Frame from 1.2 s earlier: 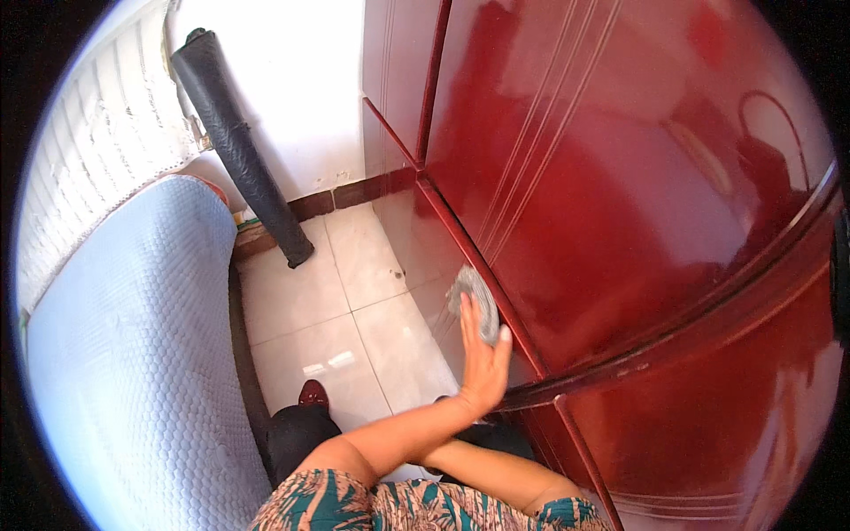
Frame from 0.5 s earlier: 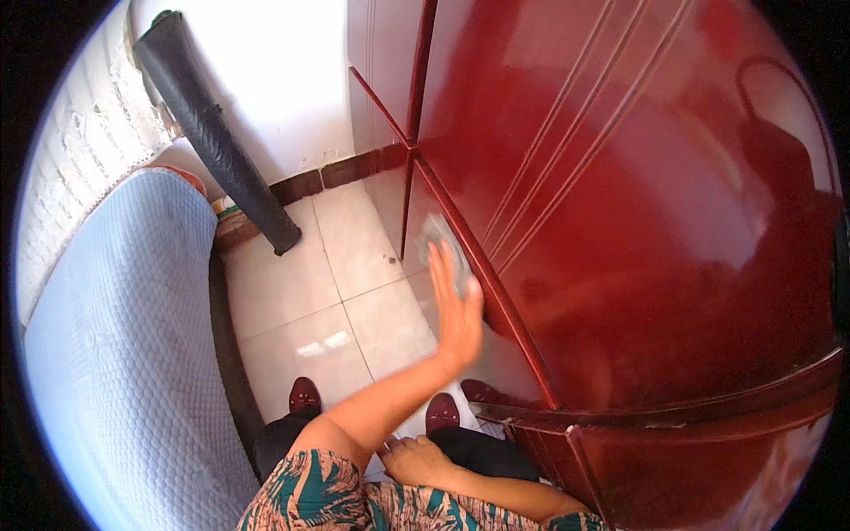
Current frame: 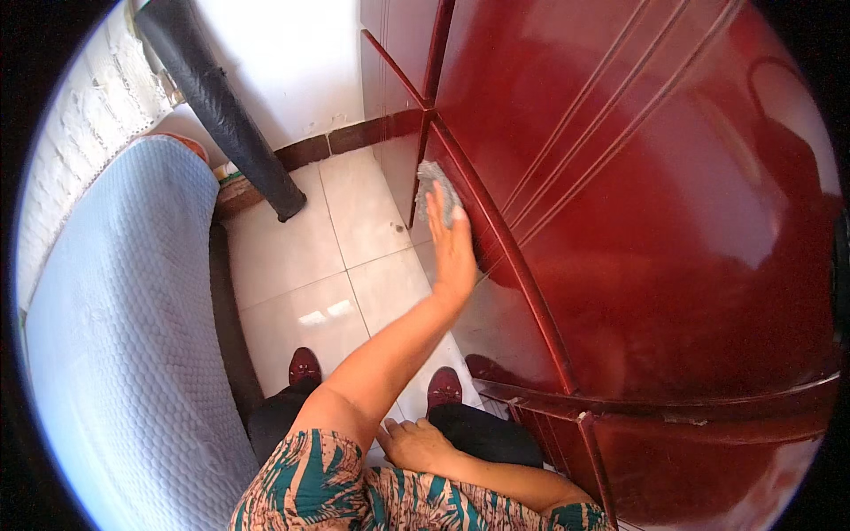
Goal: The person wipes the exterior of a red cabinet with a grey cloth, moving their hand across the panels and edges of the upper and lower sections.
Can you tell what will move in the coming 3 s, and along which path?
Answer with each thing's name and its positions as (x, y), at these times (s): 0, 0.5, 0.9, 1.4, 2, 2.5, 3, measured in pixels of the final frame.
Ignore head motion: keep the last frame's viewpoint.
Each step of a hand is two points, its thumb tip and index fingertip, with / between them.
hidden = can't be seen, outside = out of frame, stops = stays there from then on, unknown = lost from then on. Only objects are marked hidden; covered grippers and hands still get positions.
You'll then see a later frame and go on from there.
grey cloth: (437, 190) (464, 341) (425, 227) (455, 330) (495, 366) (528, 361) (485, 332)
left hand: (462, 216)/(435, 191) (469, 332)/(472, 331) (443, 234)/(424, 221) (453, 312)/(467, 324) (497, 353)/(495, 340) (524, 396)/(519, 345) (488, 358)/(477, 309)
right hand: (389, 447)/(387, 433) (388, 460)/(380, 449) (393, 447)/(393, 437) (393, 449)/(392, 444) (371, 464)/(363, 456) (377, 464)/(368, 453) (377, 461)/(370, 448)

